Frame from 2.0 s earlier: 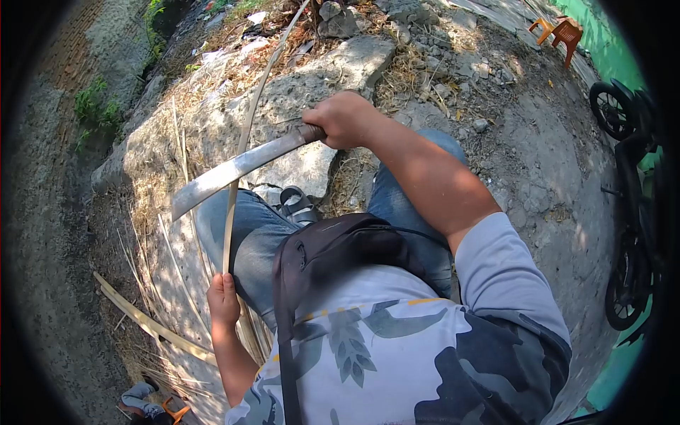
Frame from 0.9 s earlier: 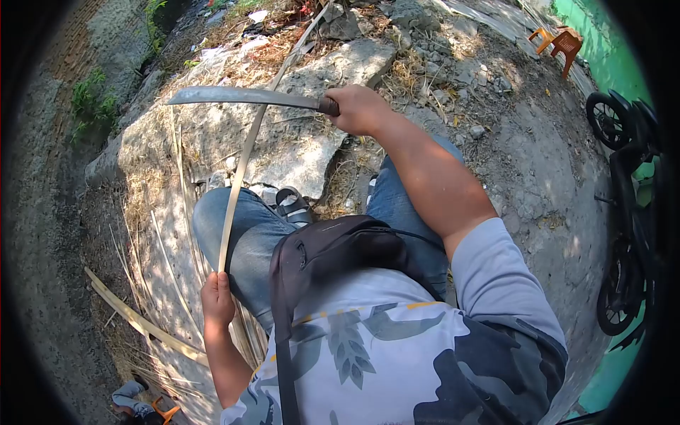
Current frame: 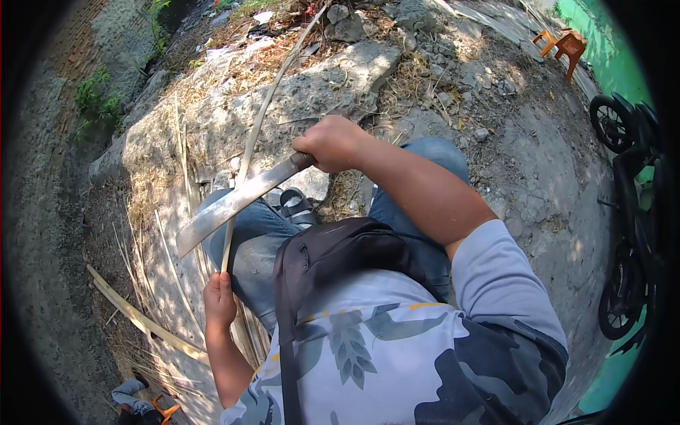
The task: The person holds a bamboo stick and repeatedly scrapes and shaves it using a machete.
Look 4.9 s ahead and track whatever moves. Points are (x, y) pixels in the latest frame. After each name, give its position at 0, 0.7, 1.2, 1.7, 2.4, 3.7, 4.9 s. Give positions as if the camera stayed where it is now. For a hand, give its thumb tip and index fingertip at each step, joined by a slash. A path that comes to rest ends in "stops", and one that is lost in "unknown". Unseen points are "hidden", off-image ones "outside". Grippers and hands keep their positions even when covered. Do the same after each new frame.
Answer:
machete with dark handle: (242, 197) (238, 191) (281, 68) (244, 204) (238, 176) (240, 179) (242, 153)
long thin bamboo strip: (255, 130) (251, 134) (260, 116) (257, 111) (243, 114) (243, 117) (237, 123)
right hand: (318, 155)/(311, 148) (319, 154)/(313, 149) (337, 111)/(341, 103) (320, 159)/(311, 153) (323, 153)/(315, 146) (326, 151)/(317, 145) (329, 141)/(320, 135)

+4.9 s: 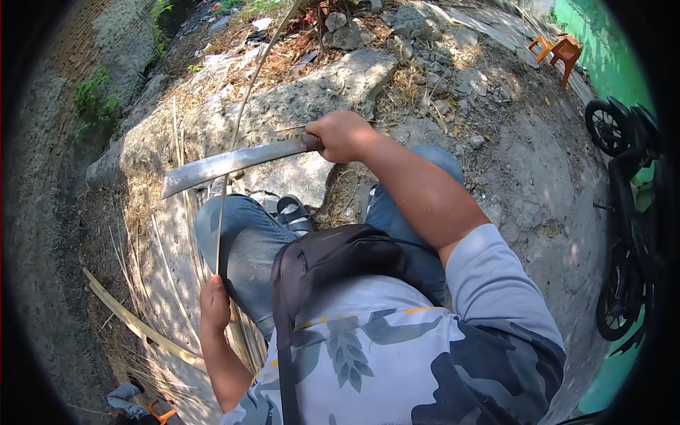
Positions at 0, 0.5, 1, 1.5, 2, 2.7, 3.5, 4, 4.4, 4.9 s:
machete with dark handle: (240, 160) (236, 196) (240, 131) (241, 167) (237, 164) (239, 176) (239, 176) (240, 176) (242, 178) (242, 194)
right hand: (326, 149)/(317, 143) (318, 163)/(310, 156) (322, 144)/(320, 136) (329, 153)/(320, 146) (322, 157)/(316, 149) (324, 158)/(316, 151) (324, 161)/(315, 156) (324, 156)/(316, 150) (322, 154)/(317, 147) (320, 161)/(312, 157)

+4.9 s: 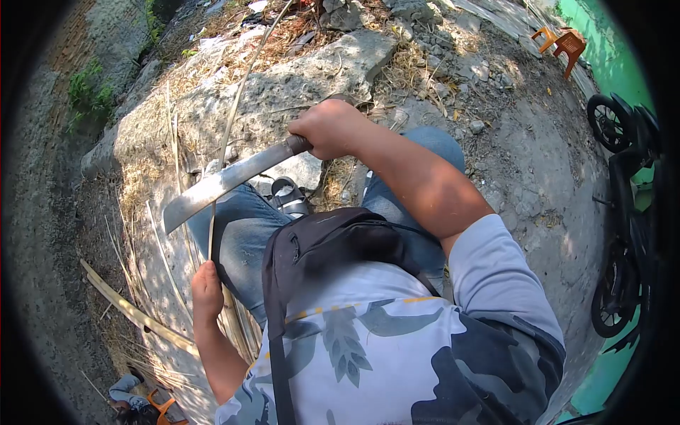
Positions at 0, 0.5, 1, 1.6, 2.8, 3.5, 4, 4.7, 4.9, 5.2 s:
machete with dark handle: (233, 176) (232, 129) (244, 88) (237, 112) (233, 180) (229, 184) (228, 138) (232, 154) stops
long thin bamboo strip: (231, 119) (232, 114) (231, 120) (229, 126) (231, 125) (227, 129) (229, 123) (224, 131) stops
right hand: (315, 141)/(306, 136) (319, 131)/(314, 124) (316, 117)/(319, 107) (321, 123)/(318, 115) (316, 146)/(307, 140) (314, 149)/(304, 145) (311, 139)/(309, 132) (321, 138)/(314, 132) (316, 141)/(311, 135) (315, 141)/(312, 134)

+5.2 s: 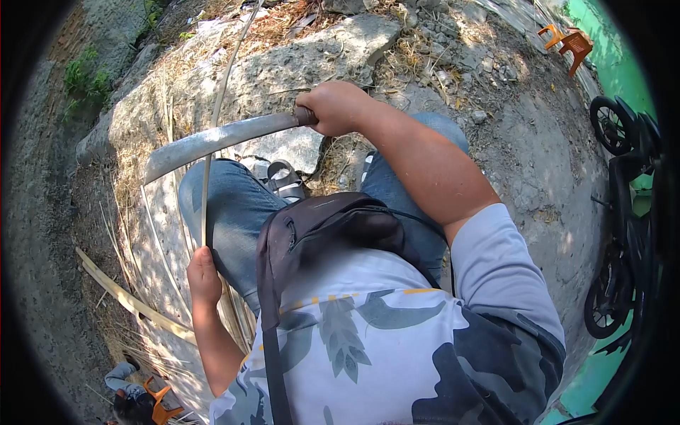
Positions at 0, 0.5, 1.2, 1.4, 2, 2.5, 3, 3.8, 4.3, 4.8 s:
machete with dark handle: (225, 136) (227, 136) (225, 136) (229, 130) (246, 61) (223, 167) (222, 166) (227, 175) (229, 106) (230, 158)
right hand: (314, 123)/(311, 116) (312, 126)/(312, 118) (312, 125)/(310, 117) (313, 119)/(312, 110) (309, 101)/(315, 91) (309, 133)/(302, 127) (303, 137)/(298, 130) (308, 141)/(302, 135) (306, 123)/(307, 111) (317, 133)/(309, 128)

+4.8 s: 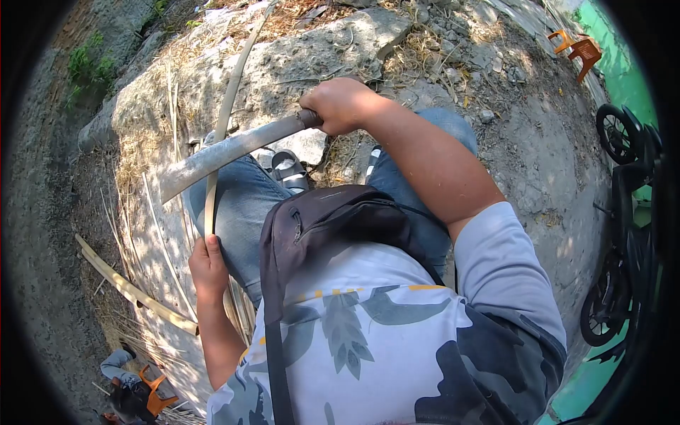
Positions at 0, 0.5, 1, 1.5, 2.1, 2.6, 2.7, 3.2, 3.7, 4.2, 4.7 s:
machete with dark handle: (236, 146) (235, 137) (234, 137) (234, 137) (234, 135) (255, 57) (247, 83) (273, 42) (232, 146) (247, 70) (232, 111)
long thin bamboo strip: (226, 109) (224, 109) (225, 108) (223, 107) (222, 105) (231, 106) (234, 106) (238, 106) (236, 99) (246, 88) (244, 78)
right hand: (326, 123)/(318, 117) (321, 124)/(319, 115) (318, 130)/(320, 118) (317, 131)/(318, 119) (320, 123)/(317, 114) (319, 95)/(324, 86) (320, 105)/(324, 96) (327, 91)/(332, 81) (318, 125)/(314, 116) (325, 100)/(325, 88) (326, 111)/(319, 103)

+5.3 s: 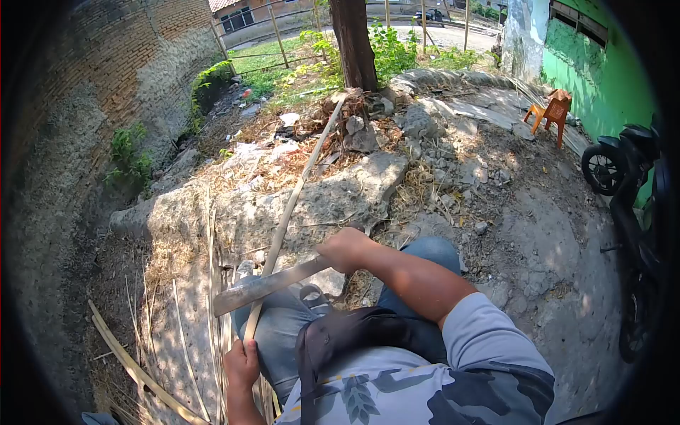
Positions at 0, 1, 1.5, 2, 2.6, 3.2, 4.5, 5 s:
machete with dark handle: (271, 283) (289, 215) (274, 282) (276, 244) (275, 279) (273, 278) (273, 252) (278, 272)
right hand: (337, 260)/(331, 256) (344, 242)/(344, 235) (340, 264)/(334, 259) (341, 255)/(337, 248) (343, 266)/(336, 260) (339, 269)/(335, 263) (339, 260)/(335, 252) (346, 261)/(339, 256)

